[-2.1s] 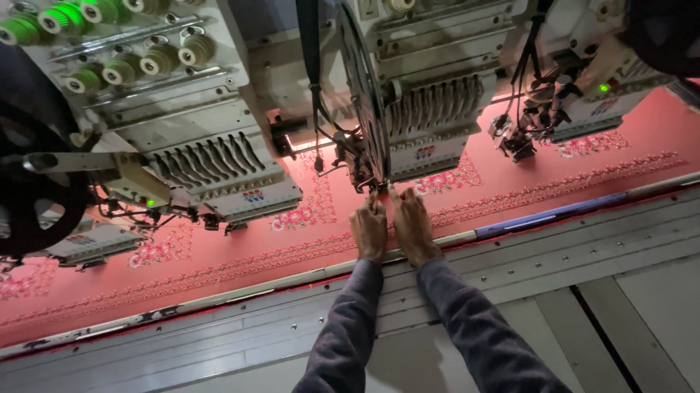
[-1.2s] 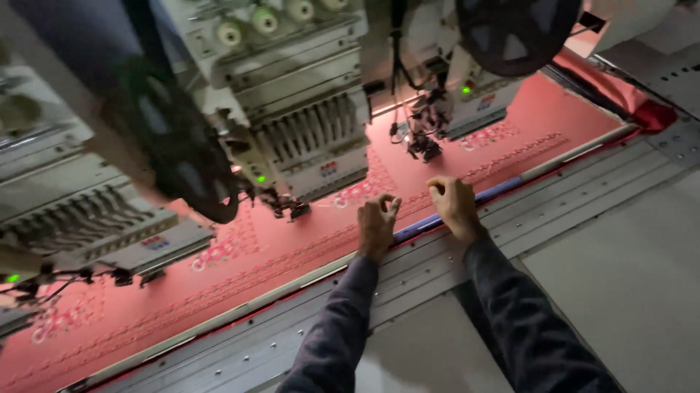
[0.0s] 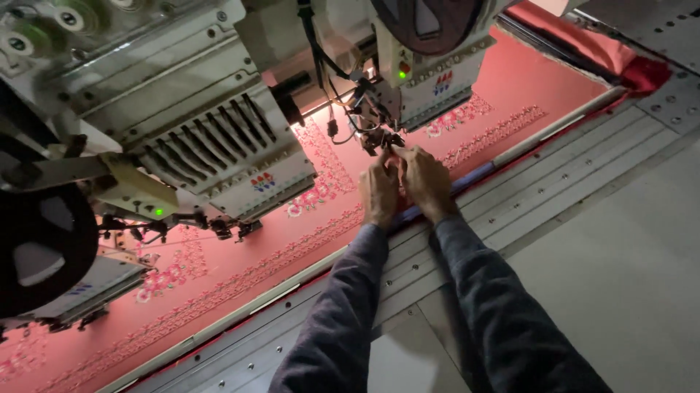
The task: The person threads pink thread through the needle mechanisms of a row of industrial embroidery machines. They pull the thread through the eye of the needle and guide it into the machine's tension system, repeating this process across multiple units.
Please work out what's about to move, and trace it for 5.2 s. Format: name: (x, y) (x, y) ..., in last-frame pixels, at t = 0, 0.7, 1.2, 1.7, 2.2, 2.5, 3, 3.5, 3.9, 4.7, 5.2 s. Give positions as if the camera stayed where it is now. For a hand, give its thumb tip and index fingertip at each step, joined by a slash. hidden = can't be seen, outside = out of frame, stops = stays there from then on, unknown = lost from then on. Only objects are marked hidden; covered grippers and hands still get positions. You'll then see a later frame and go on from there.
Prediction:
left hand: (392, 162)/(392, 146) (373, 177)/(375, 162) (262, 248)/(270, 241) (186, 289)/(197, 286) (186, 291)/(188, 286) (193, 279)/(201, 274) (200, 281)/(208, 273) (187, 291)/(197, 291) (195, 288)/(200, 276) (195, 290)/(199, 287) (168, 301)/(173, 300)
right hand: (401, 159)/(393, 151) (409, 161)/(400, 149) (391, 202)/(389, 192) (265, 274)/(256, 264) (209, 280)/(205, 266) (215, 276)/(202, 256) (225, 279)/(209, 258) (206, 282)/(194, 261) (207, 285)/(196, 263) (211, 279)/(218, 276) (256, 259)/(262, 258)

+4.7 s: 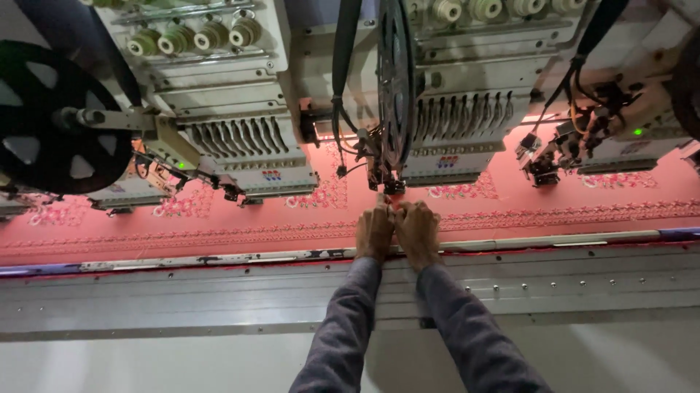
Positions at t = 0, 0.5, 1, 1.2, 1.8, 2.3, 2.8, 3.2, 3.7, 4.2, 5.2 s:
left hand: (392, 208)/(391, 208) (359, 207)/(357, 208) (362, 203)/(365, 194) (367, 206)/(367, 207) (368, 209)/(367, 201) stops
right hand: (401, 206)/(399, 207) (447, 207)/(443, 209) (382, 204)/(376, 198) (376, 205)/(373, 190) (374, 205)/(372, 191) (372, 206)/(371, 190) (372, 209)/(372, 190) stops

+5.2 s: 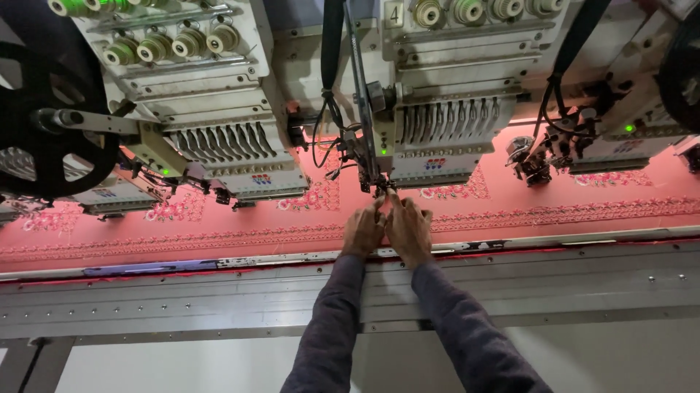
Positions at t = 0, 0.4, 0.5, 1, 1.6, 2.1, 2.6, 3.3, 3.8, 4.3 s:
left hand: (386, 217)/(385, 202) (386, 218)/(387, 202) (385, 217)/(385, 202) (383, 219)/(382, 202) (384, 208)/(381, 215) (239, 216)/(235, 234) (236, 213)/(243, 214) (232, 219)/(239, 216) (227, 220)/(233, 229) (238, 225)/(241, 218)
right hand: (394, 214)/(390, 195) (400, 215)/(396, 198) (400, 217)/(396, 199) (399, 212)/(392, 212) (403, 209)/(399, 215) (335, 221)/(332, 217) (244, 224)/(238, 206) (233, 227)/(232, 204) (231, 227)/(231, 204) (233, 226)/(237, 204)

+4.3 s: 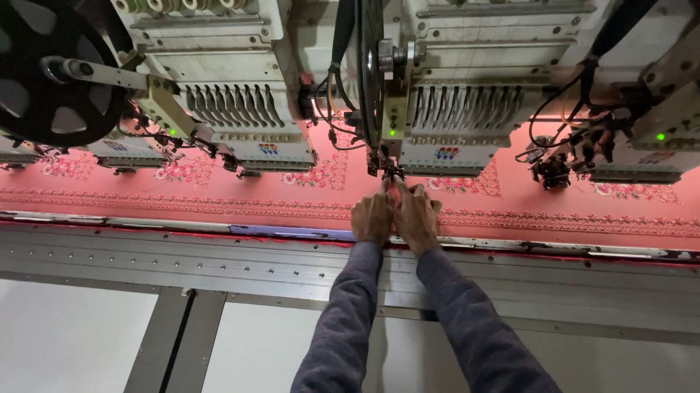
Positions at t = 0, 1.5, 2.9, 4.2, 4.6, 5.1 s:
left hand: (393, 199)/(389, 192) (392, 207)/(391, 187) (350, 198)/(348, 202) (248, 180)/(248, 186) (243, 183)/(244, 176) (246, 186)/(247, 175)
right hand: (392, 200)/(395, 176) (394, 206)/(403, 182) (358, 206)/(365, 201) (248, 198)/(245, 174) stops

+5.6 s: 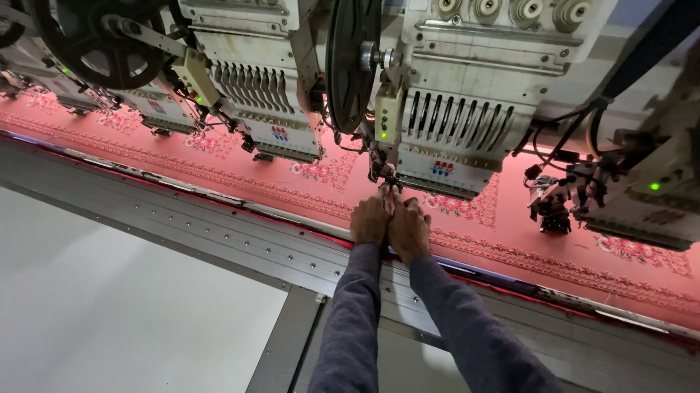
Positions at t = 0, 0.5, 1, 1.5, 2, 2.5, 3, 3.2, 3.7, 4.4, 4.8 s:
left hand: (387, 201)/(387, 191) (387, 200)/(388, 190) (387, 197)/(385, 200) (388, 199)/(386, 197) (386, 201)/(387, 191) (396, 197)/(388, 197) (393, 219)/(390, 222) (421, 265)/(420, 268) (534, 380)/(539, 376) outside unknown
right hand: (391, 214)/(392, 188) (389, 213)/(393, 189) (389, 215)/(391, 188) (385, 213)/(389, 188) (396, 218)/(401, 191) (395, 222)/(395, 202) (428, 260)/(428, 255) (460, 296)/(455, 270) outside/(526, 339) outside unknown

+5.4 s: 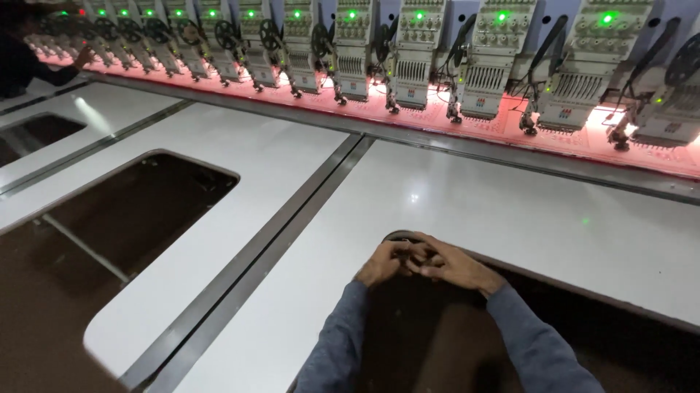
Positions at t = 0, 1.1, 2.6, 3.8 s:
left hand: (413, 272)/(426, 255) (311, 324)/(313, 305) (248, 339)/(245, 329) (436, 303)/(443, 295)
right hand: (420, 268)/(410, 232) (332, 315)/(312, 304) (264, 328)/(263, 323) (443, 306)/(447, 299)

